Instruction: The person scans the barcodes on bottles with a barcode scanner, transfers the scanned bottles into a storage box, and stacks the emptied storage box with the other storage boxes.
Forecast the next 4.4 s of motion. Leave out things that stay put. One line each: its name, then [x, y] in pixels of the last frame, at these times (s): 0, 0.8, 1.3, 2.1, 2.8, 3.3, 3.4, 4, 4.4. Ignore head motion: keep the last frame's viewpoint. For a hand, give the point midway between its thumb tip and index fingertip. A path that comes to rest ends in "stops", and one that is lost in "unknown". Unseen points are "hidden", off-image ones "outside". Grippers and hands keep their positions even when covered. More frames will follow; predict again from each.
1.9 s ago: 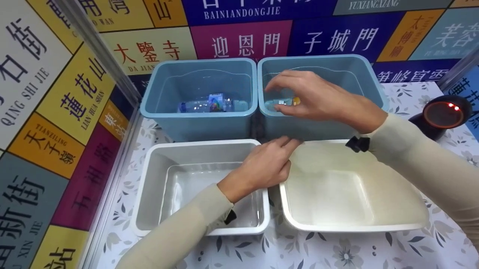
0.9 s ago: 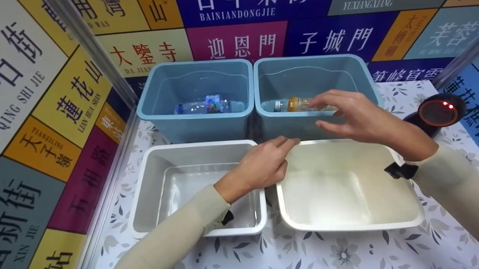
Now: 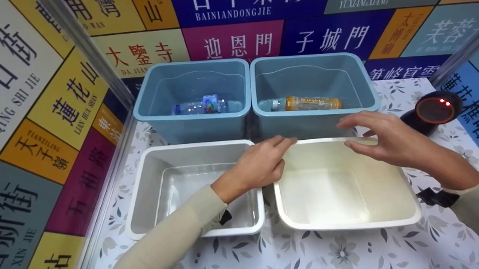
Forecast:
cream plastic storage box: [344, 185] [344, 185] [344, 185] [344, 185] [345, 183] [345, 182] [345, 182] [353, 178] [359, 170]
left hand: [293, 145] [293, 144] [293, 144] [293, 144] [293, 143] [293, 142] [293, 142] [297, 134] [299, 121]
right hand: [346, 133] [369, 144] [373, 148] [380, 147] [383, 144] [384, 145] [385, 144] [394, 139] [404, 130]

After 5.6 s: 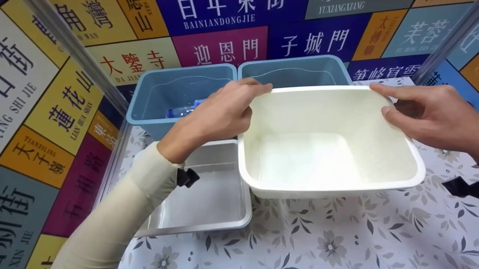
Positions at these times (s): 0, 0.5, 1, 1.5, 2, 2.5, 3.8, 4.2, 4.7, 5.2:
cream plastic storage box: [329, 140] [315, 139] [292, 139] [266, 141] [240, 145] [217, 150] [174, 161] [177, 166] [184, 175] [185, 180]
left hand: [263, 94] [250, 92] [229, 93] [205, 96] [185, 99] [168, 104] [138, 114] [143, 122] [152, 134] [156, 142]
right hand: [380, 96] [364, 94] [346, 94] [320, 95] [298, 97] [278, 103] [238, 113] [236, 120] [238, 133] [239, 141]

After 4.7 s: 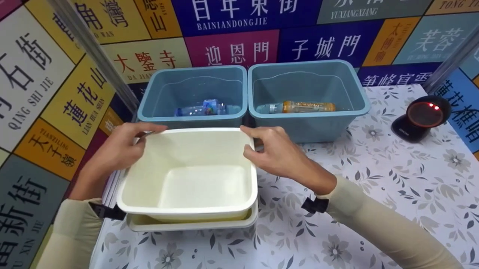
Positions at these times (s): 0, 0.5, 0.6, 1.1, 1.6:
left hand: [162, 131] [166, 139] stops
right hand: [247, 133] [247, 141] stops

